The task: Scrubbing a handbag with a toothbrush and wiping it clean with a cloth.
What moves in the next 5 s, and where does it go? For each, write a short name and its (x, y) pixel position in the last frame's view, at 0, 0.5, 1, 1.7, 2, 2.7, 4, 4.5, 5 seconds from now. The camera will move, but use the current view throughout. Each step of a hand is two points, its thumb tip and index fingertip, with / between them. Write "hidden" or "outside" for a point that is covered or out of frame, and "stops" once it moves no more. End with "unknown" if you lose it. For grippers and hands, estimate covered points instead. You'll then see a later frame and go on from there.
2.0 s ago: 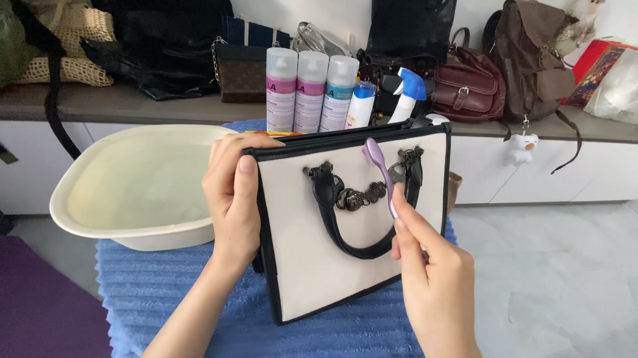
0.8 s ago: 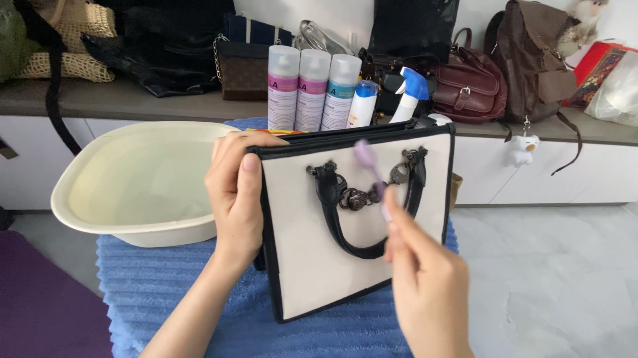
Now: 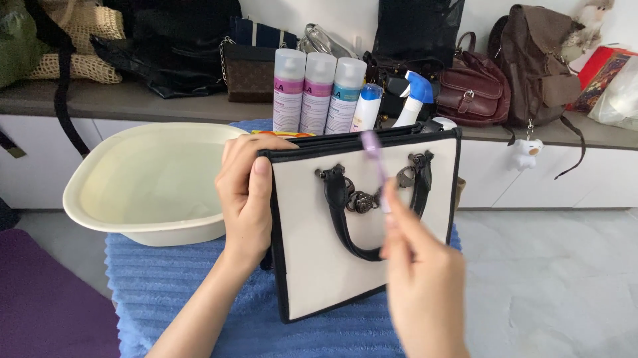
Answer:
purple toothbrush: (385, 189) (435, 179) (446, 179) (465, 194) (451, 228) (446, 216) (451, 223) (446, 242) (447, 259)
right hand: (393, 229)/(390, 185) (446, 206)/(436, 175) (453, 201)/(453, 170) (469, 220)/(469, 191) (456, 253)/(456, 225) (449, 242)/(451, 213) (456, 252)/(457, 220) (451, 270)/(451, 239) (452, 287)/(454, 253)

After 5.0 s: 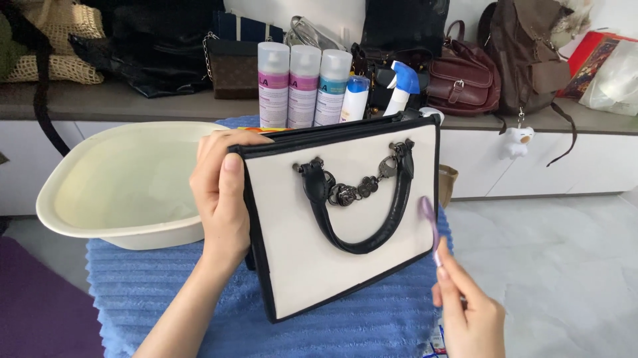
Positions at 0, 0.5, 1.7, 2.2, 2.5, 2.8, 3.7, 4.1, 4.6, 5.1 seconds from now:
purple toothbrush: (436, 249) (438, 263) (414, 254) (429, 230) (385, 280) (346, 259) (350, 261) (352, 268) (396, 266) (371, 274)
left hand: (231, 155)/(267, 150) (230, 152)/(268, 149) (228, 147)/(264, 144) (231, 148)/(266, 145) (230, 146)/(265, 144) (229, 147)/(265, 145) (226, 145)/(262, 144) stops
right hand: (441, 277)/(442, 243) (446, 290)/(444, 258) (430, 292)/(423, 253) (447, 258)/(434, 229) (403, 325)/(390, 285) (361, 295)/(352, 253) (364, 297)/(354, 258) (367, 306)/(357, 269) (412, 302)/(403, 263) (386, 315)/(380, 276)

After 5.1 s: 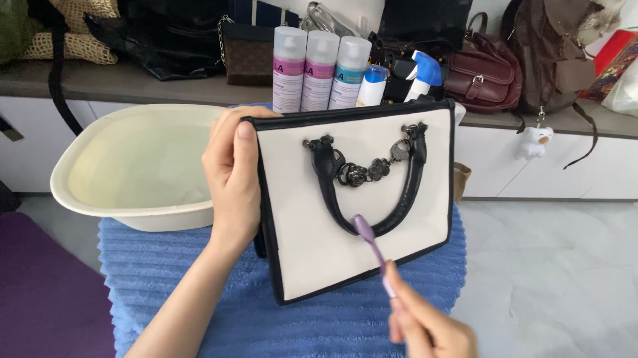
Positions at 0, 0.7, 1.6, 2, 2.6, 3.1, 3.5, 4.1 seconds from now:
purple toothbrush: (383, 268) (419, 268) (435, 179) (440, 186) (444, 183) (437, 190) (441, 191) (437, 216)
right hand: (396, 310)/(392, 271) (440, 303)/(430, 264) (441, 206)/(439, 172) (448, 217)/(443, 182) (451, 213)/(447, 179) (443, 224)/(441, 190) (447, 224)/(445, 189) (439, 252)/(441, 217)

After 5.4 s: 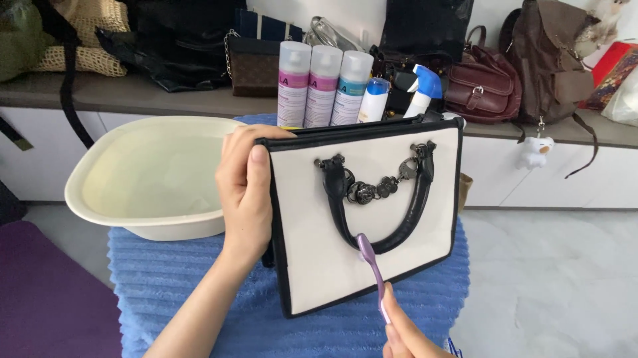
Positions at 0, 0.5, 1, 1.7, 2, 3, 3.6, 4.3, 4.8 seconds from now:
white handbag with black trim: (361, 214) (359, 216) (361, 216) (360, 215) (362, 215) (364, 216) (384, 245) (411, 213) (390, 208)
purple toothbrush: hidden (446, 226) (388, 284) (366, 271) (335, 275) (422, 306) (490, 170) (551, 190) (588, 307)
left hand: (258, 146)/(293, 149) (257, 148)/(292, 147) (261, 150)/(296, 149) (256, 147)/(292, 146) (255, 148)/(292, 147) (273, 150)/(292, 147) (319, 232)/(288, 168) (297, 211)/(297, 178) (303, 127)/(312, 91)

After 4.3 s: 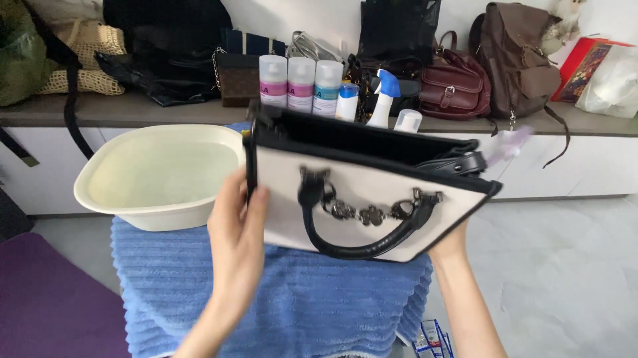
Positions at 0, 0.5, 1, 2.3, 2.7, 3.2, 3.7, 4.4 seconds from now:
white handbag with black trim: (364, 191) (344, 186) (308, 195) (296, 180) stops
purple toothbrush: (486, 167) (487, 246) (418, 216) (343, 256) (343, 238) (339, 245) (346, 242) (350, 232)
left hand: (261, 189)/(261, 164) (272, 125)/(279, 95) (320, 227)/(319, 138) (276, 217)/(292, 172) (281, 216)/(299, 171) stops
right hand: (474, 187)/(460, 178) (411, 220)/(430, 253) (362, 201)/(374, 235) (349, 268)/(342, 240) (352, 260)/(340, 232) (361, 254)/(330, 244) (366, 249)/(339, 240) (364, 238)/(341, 233)

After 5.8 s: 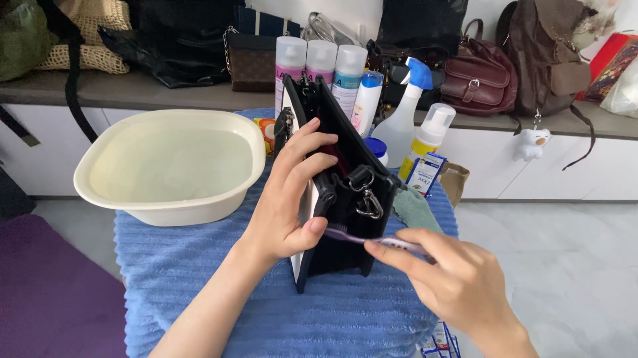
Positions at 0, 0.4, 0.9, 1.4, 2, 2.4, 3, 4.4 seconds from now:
white handbag with black trim: (336, 186) (336, 183) (347, 190) (351, 194) (344, 191) (342, 191) (337, 190) (326, 188)
purple toothbrush: (381, 242) (377, 253) (327, 284) (330, 279) (328, 270) (330, 286) (330, 274) (377, 227)
left hand: (320, 222)/(336, 163) (318, 223)/(336, 161) (317, 224)/(331, 167) (316, 230)/(333, 167) (307, 225)/(326, 165) (308, 224)/(330, 165) (303, 225)/(326, 164) (317, 223)/(310, 156)
right hand: (414, 245)/(373, 245) (408, 266)/(370, 256) (333, 315)/(328, 271) (339, 309)/(327, 262) (333, 305)/(324, 259) (334, 317)/(326, 275) (330, 311)/(330, 266) (399, 273)/(375, 220)

